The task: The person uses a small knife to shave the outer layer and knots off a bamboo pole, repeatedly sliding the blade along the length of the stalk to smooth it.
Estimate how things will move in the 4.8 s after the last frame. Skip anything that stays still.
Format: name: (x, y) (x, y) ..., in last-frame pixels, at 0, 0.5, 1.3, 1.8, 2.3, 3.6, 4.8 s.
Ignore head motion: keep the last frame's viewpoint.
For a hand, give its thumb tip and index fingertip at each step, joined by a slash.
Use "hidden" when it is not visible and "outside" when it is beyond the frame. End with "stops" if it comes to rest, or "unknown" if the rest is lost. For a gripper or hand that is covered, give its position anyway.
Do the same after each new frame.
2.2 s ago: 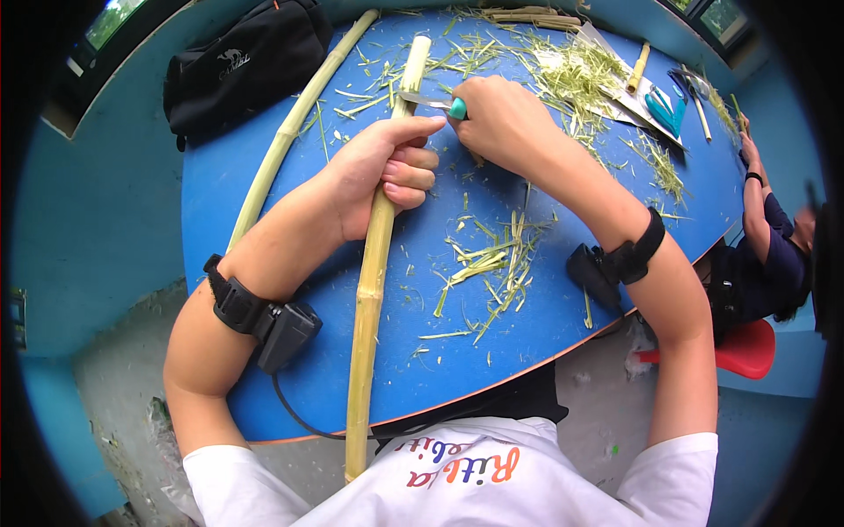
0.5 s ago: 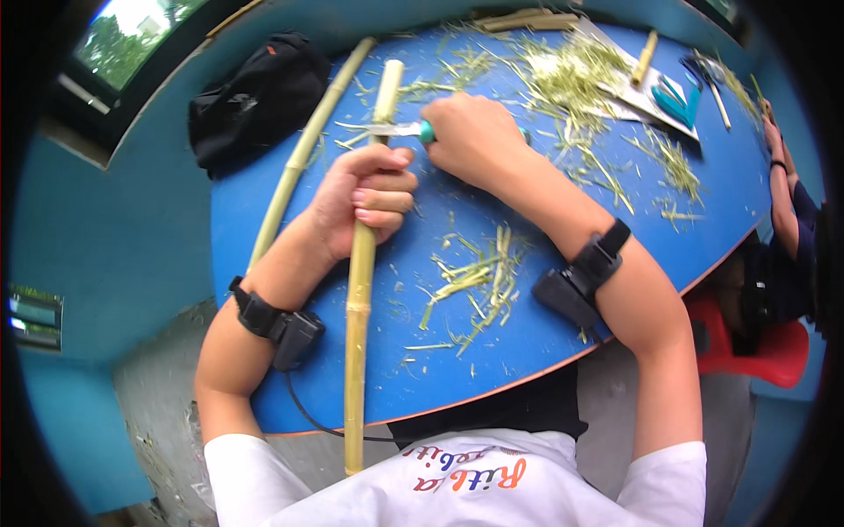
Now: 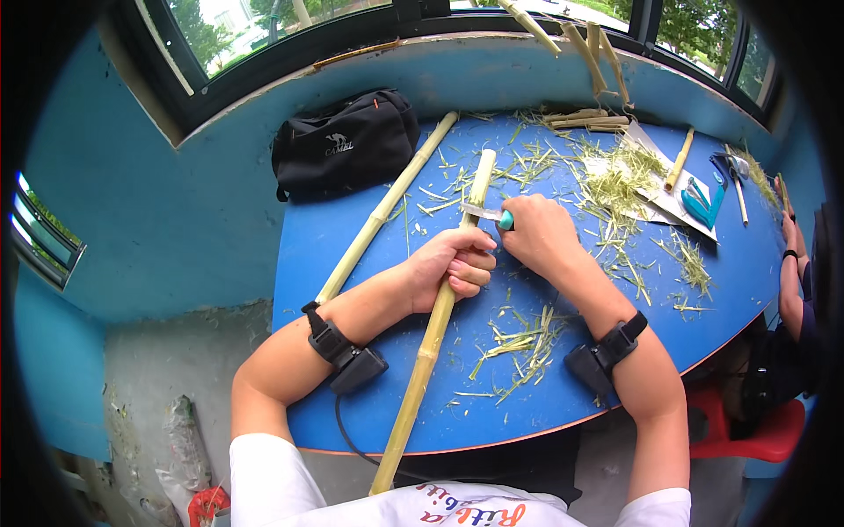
yellow-green bamboo pole: (442, 300) (447, 298) (452, 311) (463, 309) (444, 312) (447, 314) (438, 293)
small knife with teal and black handle: (505, 220) (506, 216) (544, 176) (559, 176) (523, 193) (494, 221) (507, 185)
left hand: (496, 241)/(481, 245) (497, 248)/(477, 254) (510, 258)/(494, 274) (509, 233)/(500, 247) (497, 252)/(488, 256) (488, 232)/(479, 247) (492, 227)/(478, 237)
right hand: (511, 227)/(516, 225) (513, 224)/(517, 225) (552, 186)/(556, 189) (554, 182)/(562, 187) (536, 202)/(539, 202) (506, 232)/(509, 232) (521, 196)/(525, 193)

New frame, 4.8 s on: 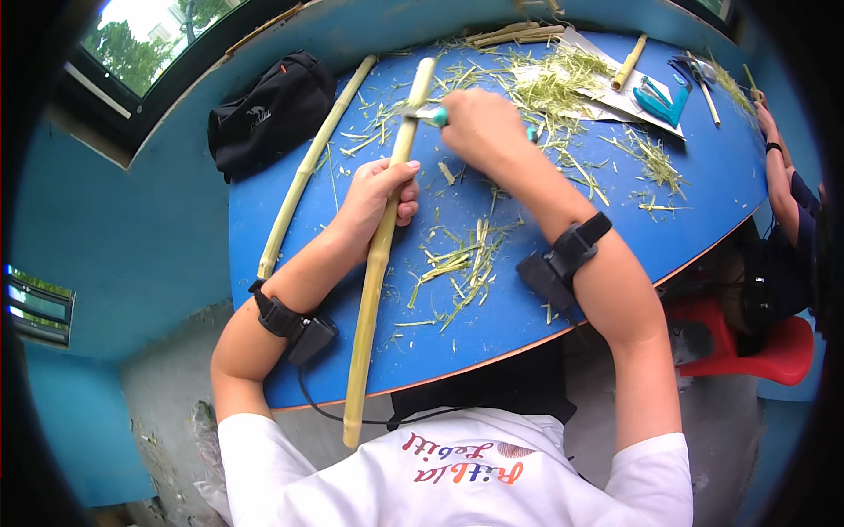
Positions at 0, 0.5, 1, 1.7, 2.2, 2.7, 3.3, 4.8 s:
yellow-green bamboo pole: (382, 237) (386, 231) (397, 257) (400, 252) (381, 238) (386, 235) (383, 228) (393, 223)
small knife with teal and black handle: (439, 117) (460, 112) (467, 127) (481, 121) (457, 119) (459, 113) (457, 99) (455, 133)
left hand: (423, 161)/(412, 174) (417, 153)/(425, 165) (445, 163)/(433, 185) (456, 172)/(450, 186) (432, 169)/(420, 187) (429, 159)/(415, 177) (427, 163)/(417, 181) (424, 171)/(414, 199)
right hand: (455, 125)/(460, 122) (460, 119)/(471, 120) (478, 136)/(486, 132) (487, 132)/(496, 131) (467, 129)/(475, 129) (461, 124)/(473, 123) (482, 88)/(492, 89) (464, 139)/(467, 137)

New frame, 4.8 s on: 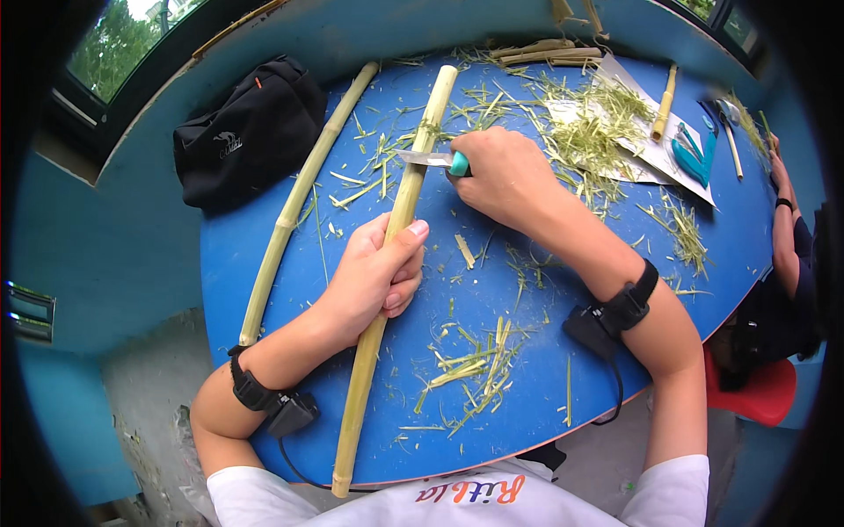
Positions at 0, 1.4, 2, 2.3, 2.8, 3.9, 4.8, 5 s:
yellow-green bamboo pole: (385, 277) (365, 279) (356, 270) (360, 279) (364, 304) (370, 313) stops
small knife with teal and black handle: (458, 163) (442, 173) (430, 133) (483, 123) (449, 158) (452, 149) (463, 129) (464, 130)
left hand: (424, 218)/(410, 248) (405, 229)/(385, 265) (402, 232)/(378, 256) (402, 208)/(398, 231) (399, 198)/(408, 225) (419, 210)/(406, 234) (424, 220)/(411, 243) (418, 216)/(418, 236)
right hand: (468, 172)/(470, 168) (470, 179)/(472, 176) (465, 136)/(470, 133) (495, 140)/(502, 137) (465, 171)/(477, 168) (474, 154)/(479, 150) (482, 144)/(486, 142) (484, 140)/(491, 137)

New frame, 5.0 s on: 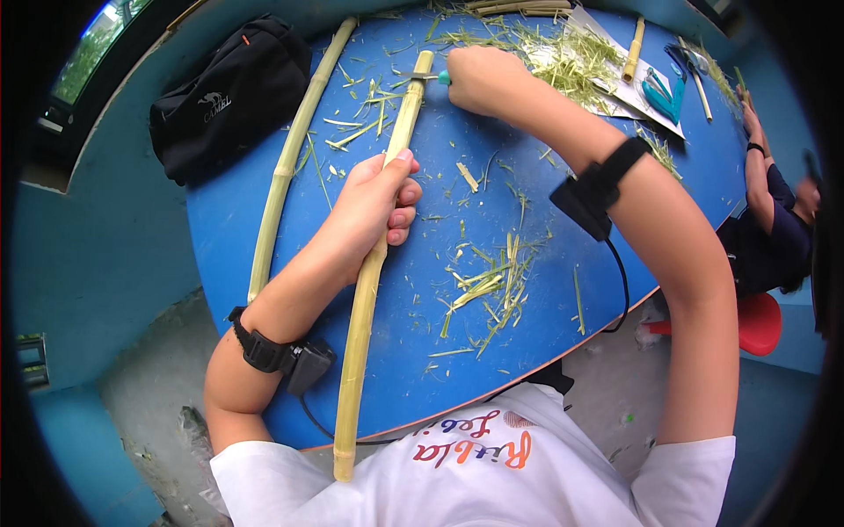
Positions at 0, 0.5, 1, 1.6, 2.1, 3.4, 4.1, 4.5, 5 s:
yellow-green bamboo pole: (374, 253) (384, 258) (377, 251) (378, 261) (390, 255) (386, 264) (381, 241) (394, 247) (394, 257)
small knife with teal and black handle: (444, 78) (451, 104) (432, 75) (435, 101) (455, 86) (464, 132) (437, 89) (470, 96) (489, 111)
left hand: (416, 155)/(418, 175) (418, 162)/(420, 176) (412, 160)/(416, 170) (408, 157)/(420, 167) (427, 163)/(431, 171) (427, 192)/(432, 156) (422, 163)/(423, 122) (432, 170)/(435, 128) (429, 179)/(428, 139)
right hand: (465, 86)/(471, 83) (471, 113)/(477, 109) (455, 85)/(455, 82) (460, 110)/(463, 107) (474, 97)/(480, 95) (475, 146)/(493, 144) (462, 100)/(461, 94) (490, 104)/(491, 100) (505, 120)/(512, 116)

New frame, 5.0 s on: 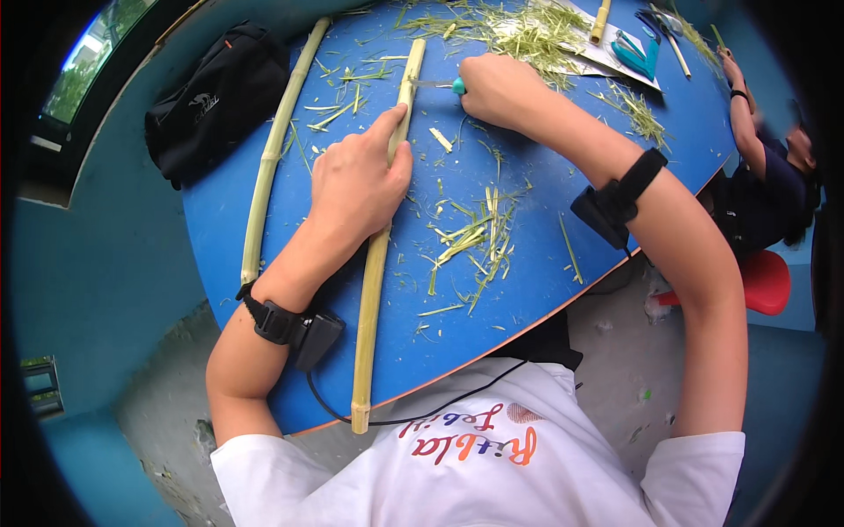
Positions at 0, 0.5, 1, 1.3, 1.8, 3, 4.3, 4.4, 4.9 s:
small knife with teal and black handle: (458, 86) (437, 88) (465, 49) (449, 90) (433, 83) (442, 87) (439, 73) (436, 70) (440, 87)
left hand: (405, 148)/(402, 114) (400, 146)/(399, 111) (409, 156)/(406, 120) (401, 158)/(397, 120) (401, 157)/(396, 120) (405, 161)/(400, 123) (389, 157)/(379, 128) (392, 159)/(379, 128) (406, 168)/(388, 128)
right hand: (473, 92)/(481, 89) (454, 99)/(465, 92) (478, 59)/(484, 58) (467, 97)/(476, 93) (451, 91)/(457, 86) (465, 91)/(469, 88) (429, 87)/(448, 63) (428, 82)/(445, 63) (434, 97)/(454, 81)

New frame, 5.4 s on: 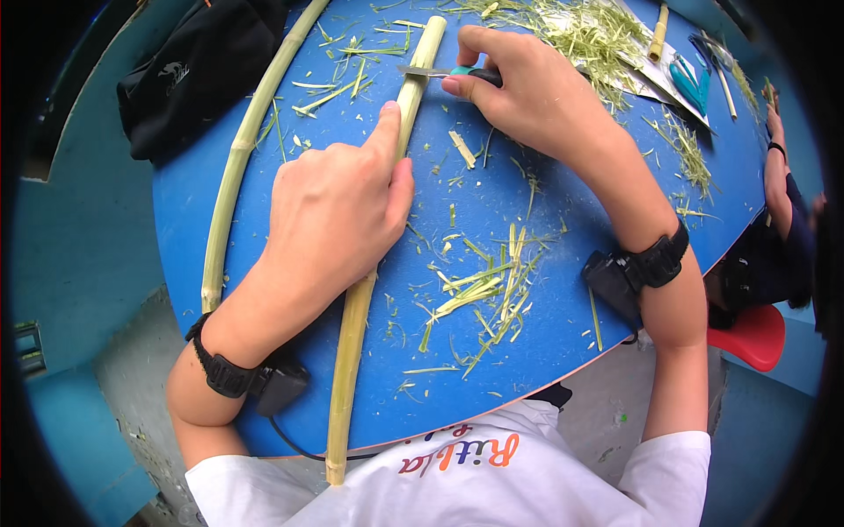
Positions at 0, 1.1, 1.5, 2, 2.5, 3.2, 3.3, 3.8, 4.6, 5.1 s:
yellow-green bamboo pole: (368, 248) (367, 253) (364, 253) (369, 253) (364, 254) (368, 257) (368, 257) (350, 255) (353, 260) (340, 236)
small knife with teal and black handle: (462, 72) (465, 62) (474, 43) (473, 33) (441, 58) (460, 70) (458, 68) (445, 63) (432, 66) (395, 65)
left hand: (402, 166)/(395, 114) (405, 167)/(400, 117) (397, 160)/(387, 116) (399, 159)/(383, 121) (390, 150)/(378, 127) (396, 152)/(374, 141) (393, 153)/(372, 139) (359, 155)/(351, 140) (389, 149)/(361, 145) (373, 136)/(346, 141)
right hand: (459, 83)/(475, 68) (494, 37)/(516, 29) (495, 30)/(512, 19) (488, 18)/(508, 9) (466, 32)/(478, 23) (457, 87)/(474, 67) (453, 83)/(471, 62) (443, 74)/(466, 57) (429, 79)/(472, 86) (387, 87)/(421, 91)

